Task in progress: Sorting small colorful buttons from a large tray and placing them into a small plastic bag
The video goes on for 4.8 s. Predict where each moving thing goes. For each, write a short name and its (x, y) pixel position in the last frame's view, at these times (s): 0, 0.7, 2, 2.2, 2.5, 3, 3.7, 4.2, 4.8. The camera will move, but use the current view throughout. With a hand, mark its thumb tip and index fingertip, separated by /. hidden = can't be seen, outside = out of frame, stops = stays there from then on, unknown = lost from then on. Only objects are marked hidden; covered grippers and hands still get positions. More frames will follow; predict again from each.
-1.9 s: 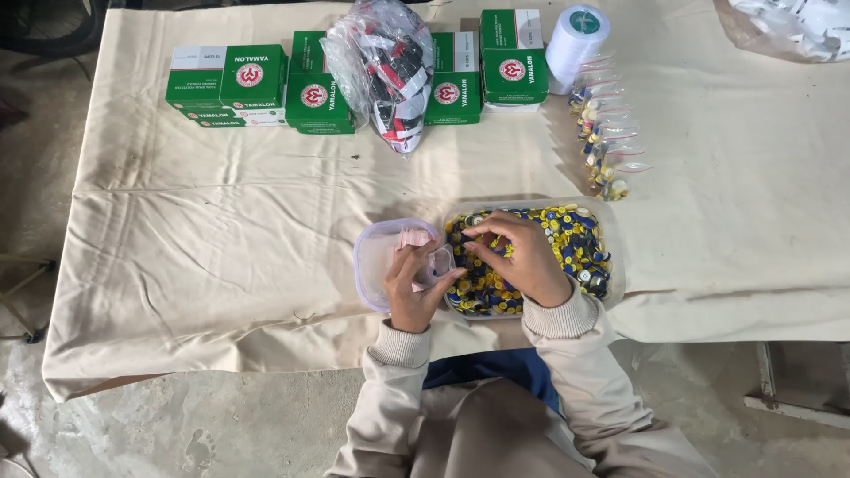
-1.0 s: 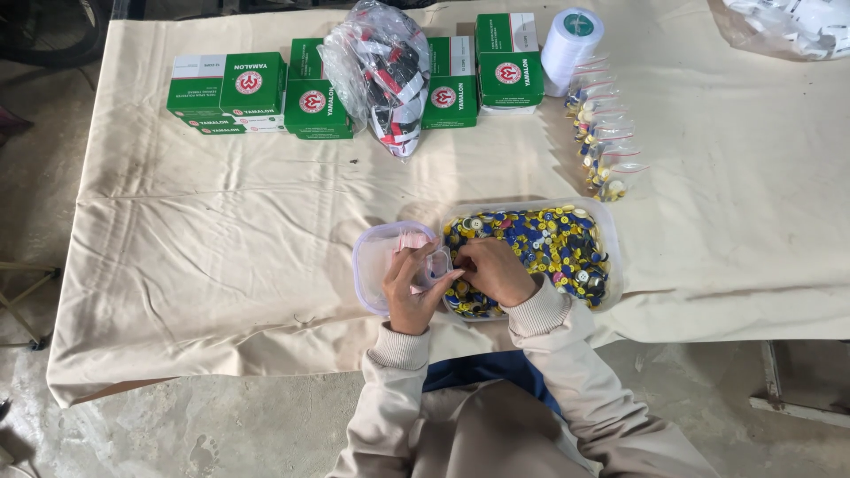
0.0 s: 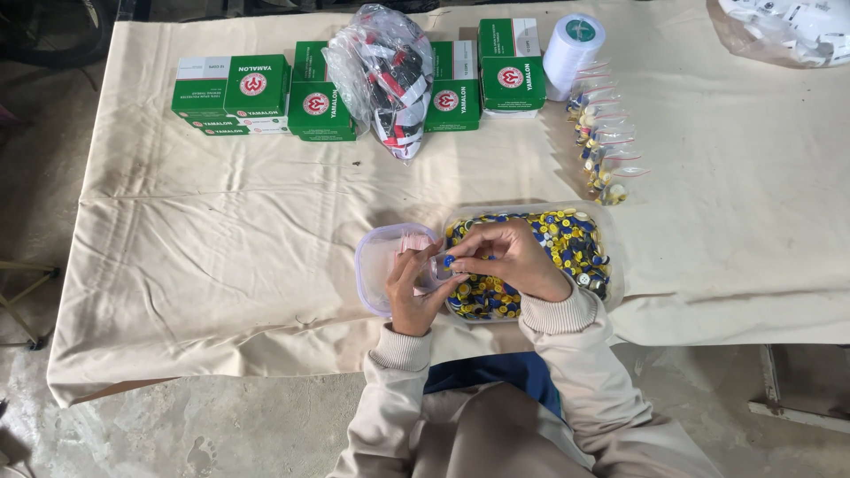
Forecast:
right hand: (451, 267)/(447, 254) (447, 257)/(442, 244) (470, 252)/(470, 248) (490, 244)/(486, 237) (462, 255)/(458, 244) (442, 250)/(436, 245) (471, 257)/(466, 258) (468, 272)/(466, 270) (470, 258)/(472, 252)

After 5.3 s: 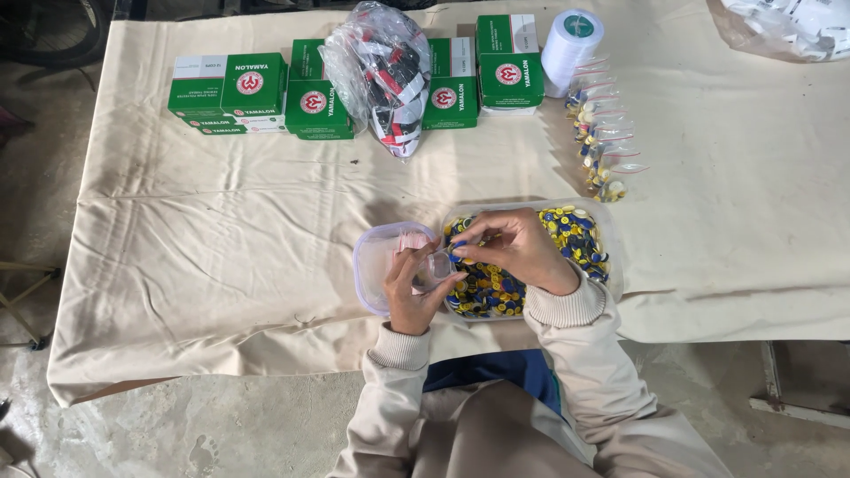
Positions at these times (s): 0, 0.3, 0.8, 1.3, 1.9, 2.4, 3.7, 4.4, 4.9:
blue button: (458, 246) (441, 260) hidden hidden hidden hidden hidden hidden hidden
left hand: (464, 269)/(438, 242) (464, 272)/(438, 241) (456, 270)/(432, 249) (461, 269)/(434, 244) (465, 270)/(438, 242) (462, 270)/(437, 242) (459, 269)/(432, 249) (455, 263)/(434, 241) (457, 268)/(448, 257)
right hand: (459, 251)/(454, 240) (447, 261)/(440, 255) (435, 250)/(423, 246) (469, 235)/(464, 235) (465, 271)/(466, 270) (477, 251)/(474, 244) (435, 246)/(431, 247) (442, 272)/(442, 269) (444, 254)/(440, 254)

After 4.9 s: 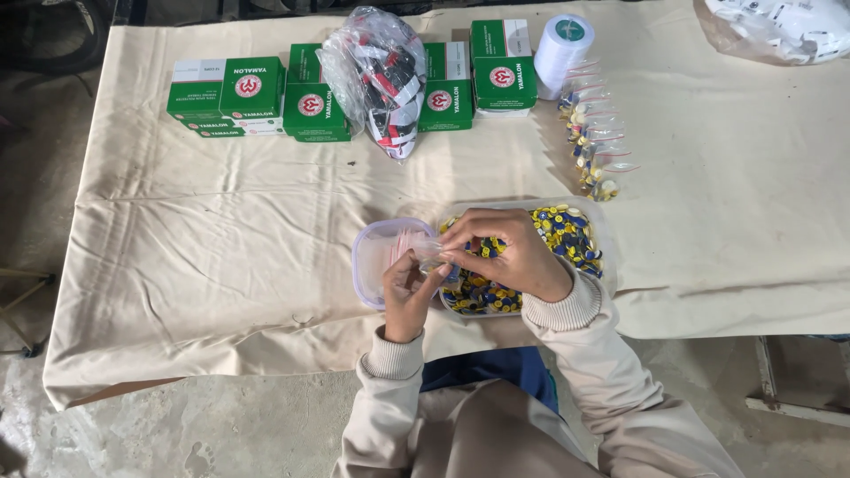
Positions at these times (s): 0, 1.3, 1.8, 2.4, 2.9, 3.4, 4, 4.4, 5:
small clear zip bag: (429, 255) (647, 198) (615, 202) (611, 200) stops
small clear zip bag: hidden hidden hidden (376, 254) (394, 241) (454, 277) (440, 271) (456, 267) (455, 267)
left hand: (456, 267)/(447, 257) (403, 268)/(401, 247) (396, 267)/(392, 249) (383, 271)/(375, 278) (404, 274)/(398, 269) (483, 292)/(474, 297) (466, 280)/(469, 286) (420, 270)/(412, 260) (478, 282)/(465, 246)
right hand: (443, 252)/(439, 251) (671, 188)/(671, 186) (624, 212)/(629, 195) (625, 209)/(628, 194) (645, 229)/(655, 221) (470, 293)/(472, 264) (477, 272)/(470, 264) (483, 272)/(482, 267) (471, 272)/(468, 264)

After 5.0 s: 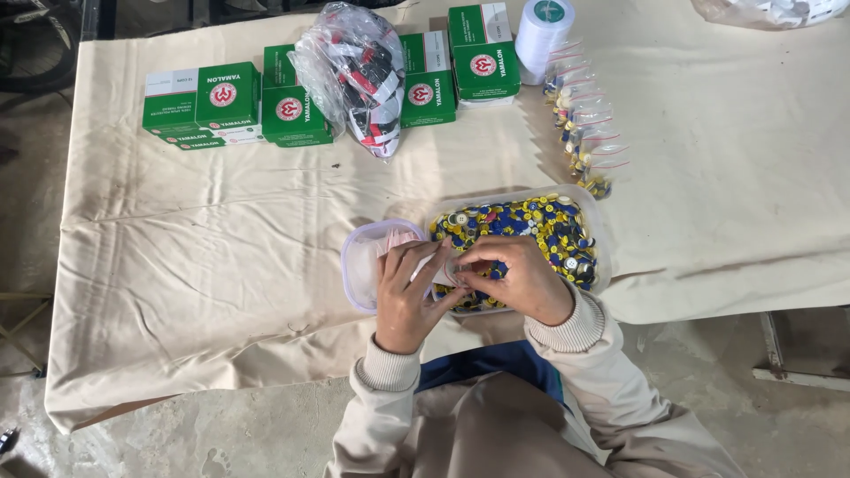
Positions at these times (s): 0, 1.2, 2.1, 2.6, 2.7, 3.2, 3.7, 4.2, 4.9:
yellow button: hidden (479, 258) (447, 253) hidden hidden hidden hidden hidden hidden
yellow button: hidden hidden hidden hidden hidden hidden hidden (474, 244) (454, 239)
left hand: (466, 282)/(450, 247) (471, 277)/(429, 243) (470, 270)/(436, 236) (458, 264)/(431, 235) (460, 264)/(431, 236) stops
right hand: (458, 273)/(454, 266) (478, 256)/(475, 253) (445, 258)/(440, 251) (444, 254)/(437, 247) (450, 246)/(445, 242) (478, 274)/(480, 261) (469, 265)/(469, 259) (477, 249)/(474, 239) (450, 244)/(445, 229)

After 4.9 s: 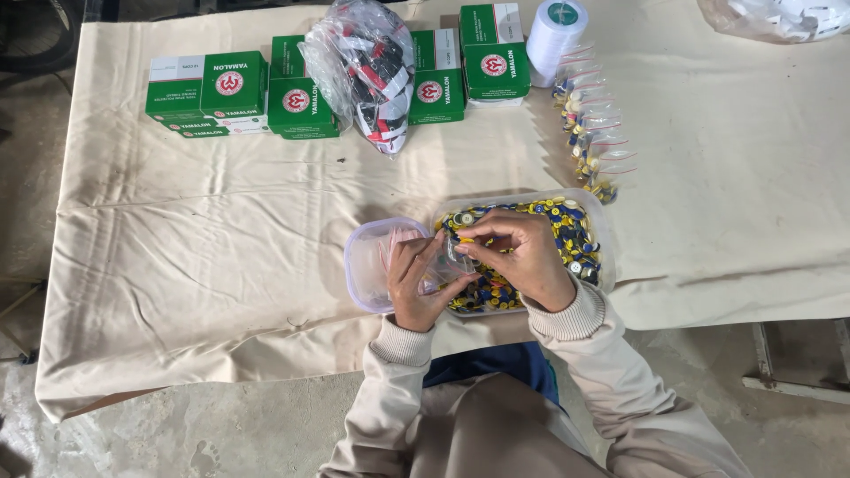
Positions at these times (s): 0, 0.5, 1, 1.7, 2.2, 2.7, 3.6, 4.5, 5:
blue button: hidden hidden hidden hidden hidden (499, 234) (466, 252) hidden hidden
right hand: (461, 245)/(456, 229) (465, 253)/(458, 239) (466, 256)/(457, 248) (497, 237)/(493, 232) (488, 247)/(485, 239) (499, 243)/(496, 228) (464, 262)/(454, 244) (464, 252)/(455, 246) (501, 241)/(500, 227)

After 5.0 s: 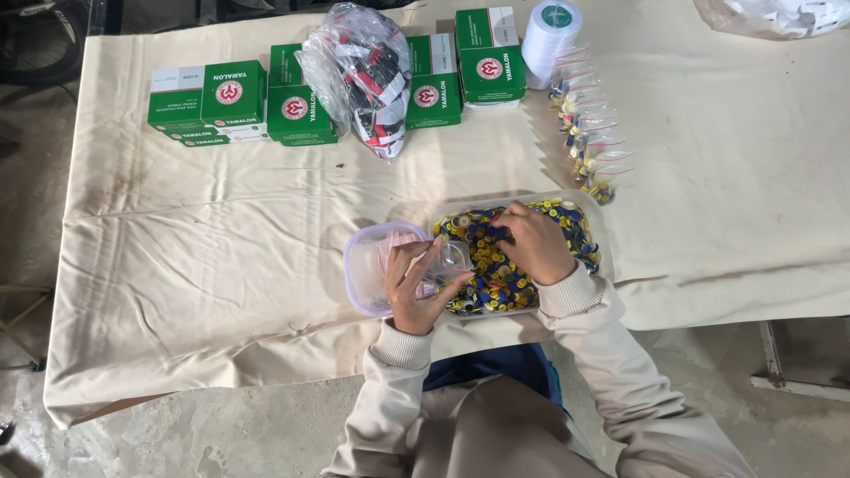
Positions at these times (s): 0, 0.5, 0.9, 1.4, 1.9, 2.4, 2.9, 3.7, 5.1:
blue button: hidden hidden (495, 238) (477, 251) (466, 253) hidden hidden hidden hidden
right hand: (499, 242)/(498, 228) (493, 240)/(493, 230) (499, 242)/(498, 235) (475, 261)/(471, 245) (467, 260)/(460, 248) (454, 255)/(448, 245) (486, 245)/(480, 240) (487, 267)/(480, 252) (471, 255)/(463, 246)

